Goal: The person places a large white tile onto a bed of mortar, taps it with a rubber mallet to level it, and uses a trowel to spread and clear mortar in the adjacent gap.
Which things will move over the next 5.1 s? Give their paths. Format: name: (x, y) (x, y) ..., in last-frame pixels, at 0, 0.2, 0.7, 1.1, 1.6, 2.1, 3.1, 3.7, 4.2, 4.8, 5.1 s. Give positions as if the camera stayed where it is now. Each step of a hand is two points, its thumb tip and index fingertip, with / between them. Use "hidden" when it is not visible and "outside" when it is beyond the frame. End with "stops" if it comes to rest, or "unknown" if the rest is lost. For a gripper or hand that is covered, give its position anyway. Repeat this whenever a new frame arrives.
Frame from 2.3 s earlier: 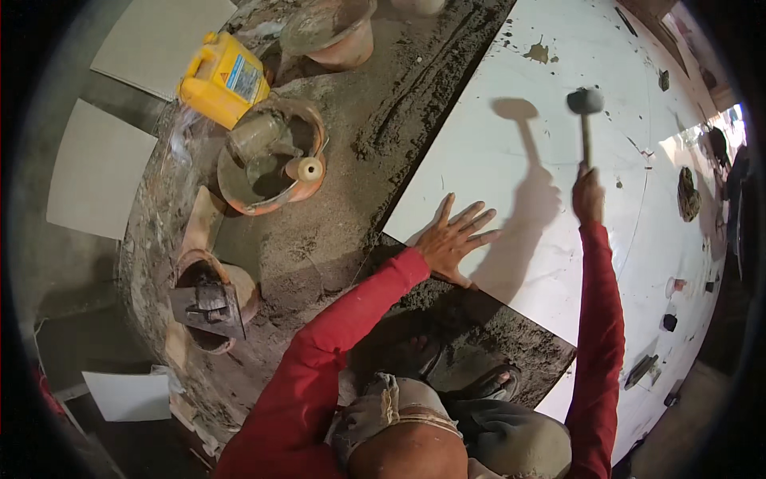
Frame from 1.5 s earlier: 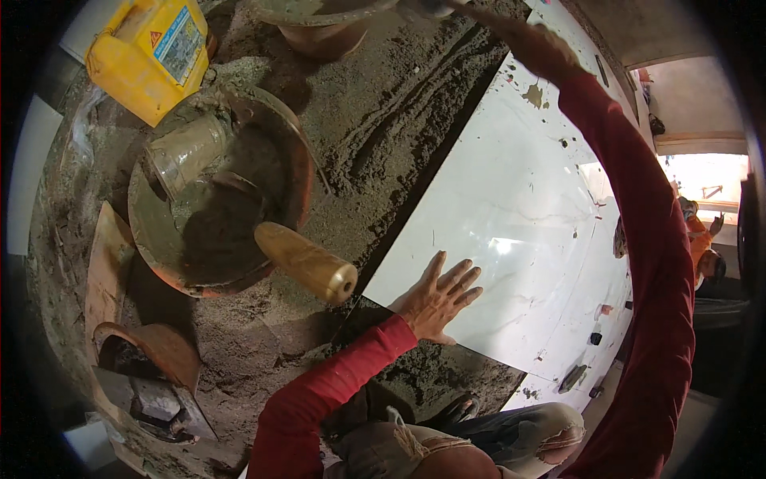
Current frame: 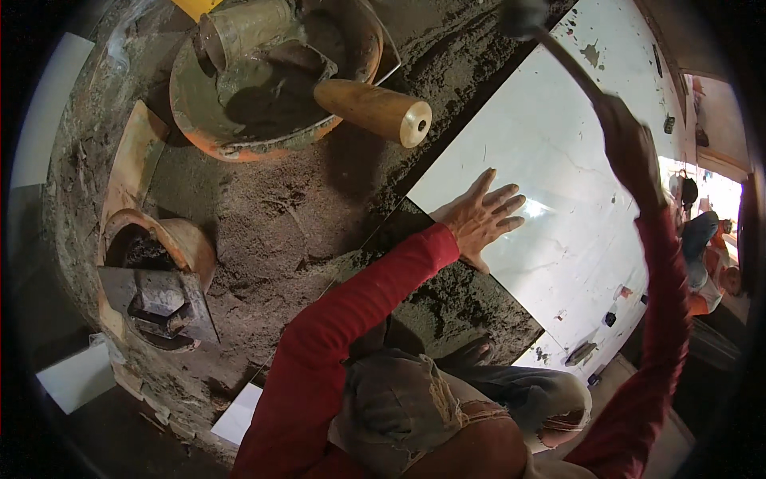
rubber mallet with wooden handle: (563, 57) (641, 128) (603, 129) (610, 129) (617, 148) (617, 138) (613, 182) (603, 179) (565, 217) (556, 250) (537, 256)
left hand: (483, 273)/(520, 220) (482, 262)/(523, 218) (487, 273)/(522, 221) (470, 270)/(513, 219) (513, 219)/(522, 164) (543, 175)/(551, 129) (533, 164)/(545, 122) (495, 170)/(507, 132) (491, 177)/(499, 137) (492, 182)/(501, 140) (544, 272)/(535, 238)
right hand: (604, 106)/(601, 91) (620, 180)/(616, 174) (597, 163)/(594, 169) (593, 159)/(591, 169) (589, 176)/(588, 183) (592, 178)/(591, 186) (580, 217)/(577, 224) (569, 225)/(564, 230) (532, 267)/(534, 273) (520, 301)/(522, 306) (513, 311)/(512, 306)

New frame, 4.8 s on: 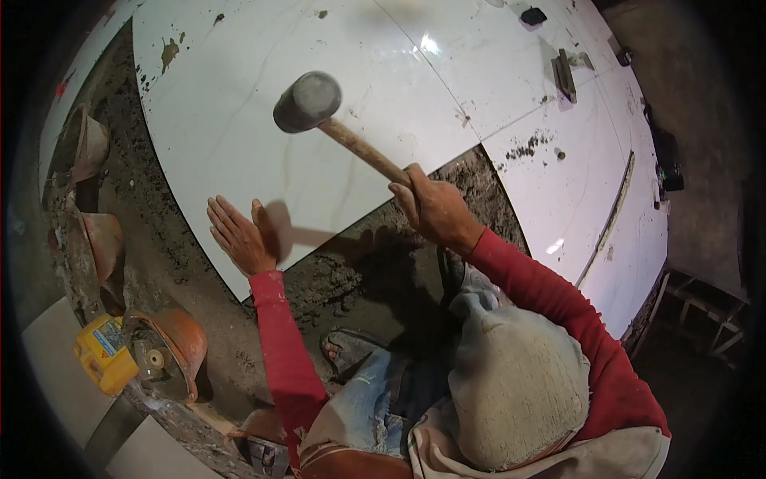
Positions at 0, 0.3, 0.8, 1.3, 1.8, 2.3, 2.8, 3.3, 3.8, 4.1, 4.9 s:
rubber mallet with wooden handle: (341, 134) (330, 173) (302, 245) (406, 182) (489, 213) (495, 227) (486, 247) (482, 264) (508, 259) (434, 283) (300, 372)
left hand: (258, 206)/(218, 198) (322, 195)/(310, 171) (316, 229)/(311, 225) (366, 146)/(360, 145) (237, 40)/(208, 36) (260, 120)/(231, 100) (312, 247)/(281, 202) (311, 246)/(281, 201) (311, 243)/(280, 199) (285, 282)/(259, 251) (310, 379)/(320, 374)
right hand: (393, 197)/(409, 189) (396, 215)/(401, 205) (473, 160)/(478, 134) (432, 171)/(433, 146) (544, 211)/(538, 214) (542, 252)/(533, 250) (535, 277)/(518, 273) (522, 288)/(505, 282) (570, 268)/(544, 266) (484, 314)/(478, 298) (318, 367)/(291, 379)

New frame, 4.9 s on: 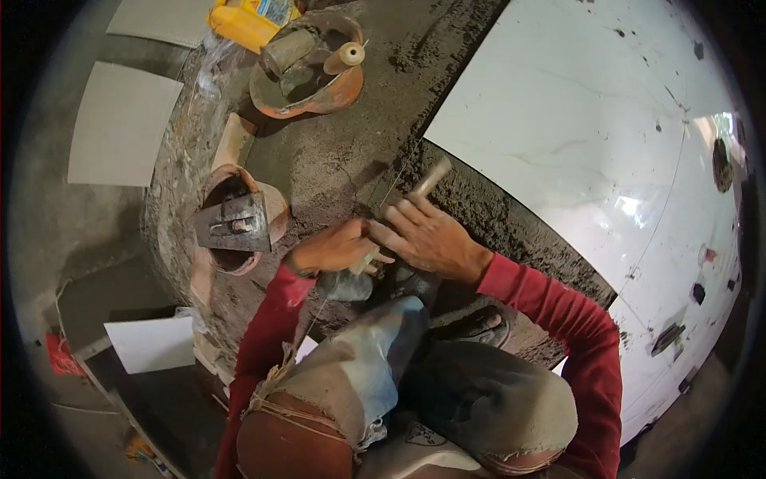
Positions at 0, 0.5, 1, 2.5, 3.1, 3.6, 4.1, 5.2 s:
rubber mallet with wooden handle: (390, 228) (381, 279) (384, 283) (627, 206) (632, 193) (633, 132) (637, 100) (668, 82)
left hand: (385, 240)/(385, 247) (266, 227)/(281, 215) (275, 200)/(293, 202) (630, 148)/(646, 127) (646, 114)/(654, 95) (600, 42)/(596, 19) (605, 44)/(599, 20) (586, 30)/(574, 1)
right hand: (402, 244)/(380, 221) (399, 260)/(389, 251) (399, 256)/(386, 247) (615, 219)/(616, 231) (617, 204)/(619, 216) (620, 145)/(627, 157) (628, 121)/(633, 128) (651, 105)/(648, 114)

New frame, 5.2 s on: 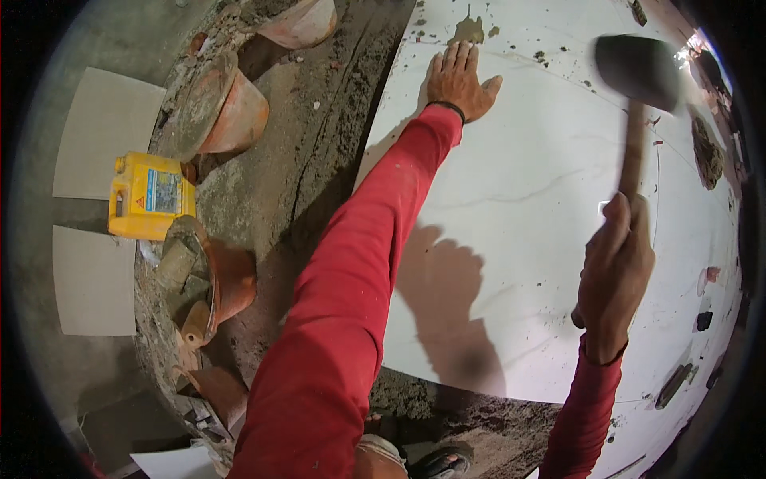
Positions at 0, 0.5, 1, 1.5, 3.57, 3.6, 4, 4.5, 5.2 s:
rubber mallet with wooden handle: (634, 138) (688, 181) (587, 183) (677, 233) (490, 223) (491, 214) (531, 268) (564, 289) (581, 310)
right hand: (608, 201)/(604, 209) (612, 204)/(609, 201) (572, 245)/(578, 251) (592, 264)/(589, 262) (501, 283)/(519, 278) (497, 284)/(515, 280) (522, 335)/(531, 337) (536, 342)/(531, 351) (541, 351)/(539, 353)

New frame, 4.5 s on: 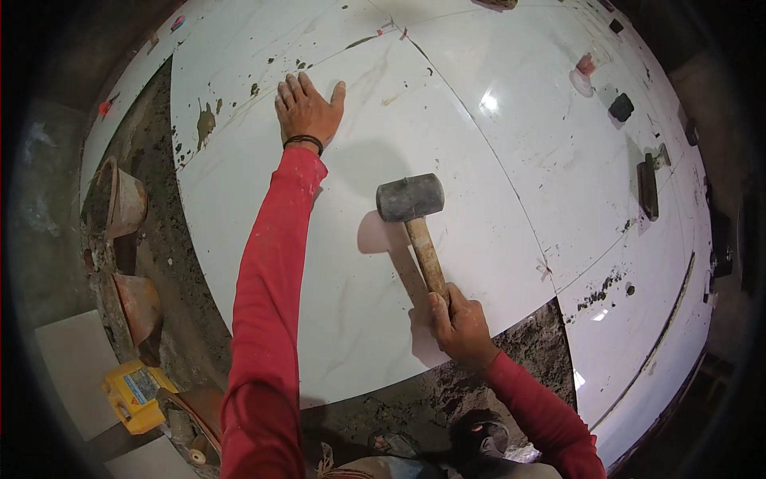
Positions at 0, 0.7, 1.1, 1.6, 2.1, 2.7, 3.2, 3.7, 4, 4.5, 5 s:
rubber mallet with wooden handle: (419, 236) (452, 237) (443, 250) (478, 350) (506, 354) (621, 392) (665, 416) (522, 373) (459, 315) (423, 310) (416, 323)
left hand: (339, 89)/(298, 73) (457, 136)/(457, 97) (482, 191)/(494, 150) (518, 304)/(538, 271) (524, 302)/(548, 281) (521, 308)/(535, 275) (424, 350)/(426, 317) (400, 355)/(389, 324) (405, 357)/(391, 325) (408, 358)/(389, 324) (406, 355)/(356, 316)
right hand: (430, 298)/(439, 306) (440, 302)/(445, 304) (444, 317)/(452, 312) (479, 405)/(488, 395) (501, 410)/(507, 400) (614, 407)/(628, 369) (682, 403)/(694, 383) (522, 384)/(527, 361) (463, 341)/(473, 327) (428, 339)/(448, 333) (434, 355)/(451, 342)

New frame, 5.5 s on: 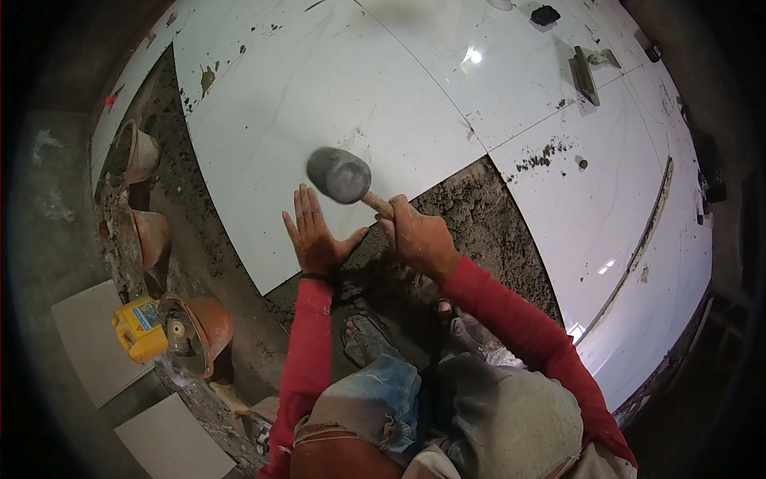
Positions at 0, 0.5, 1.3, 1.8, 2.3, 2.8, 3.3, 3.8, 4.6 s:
rubber mallet with wooden handle: (369, 199) (331, 118) (294, 156) (267, 112) (269, 146) (272, 161) (287, 170) (291, 165) (301, 170)
left hand: (363, 231)/(307, 192) (338, 250)/(284, 211) (345, 246)/(287, 207) (340, 249)/(284, 211) (342, 247)/(287, 211) (341, 247)/(285, 211) (342, 244)/(285, 207) (345, 239)/(290, 202) (336, 242)/(285, 209)
right hand: (379, 219)/(395, 211) (332, 181)/(340, 154) (316, 175)/(329, 168) (293, 156)/(312, 150) (301, 176)/(319, 170) (298, 187)/(314, 179) (312, 193)/(325, 184) (319, 184)/(331, 175) (336, 202)/(345, 188)

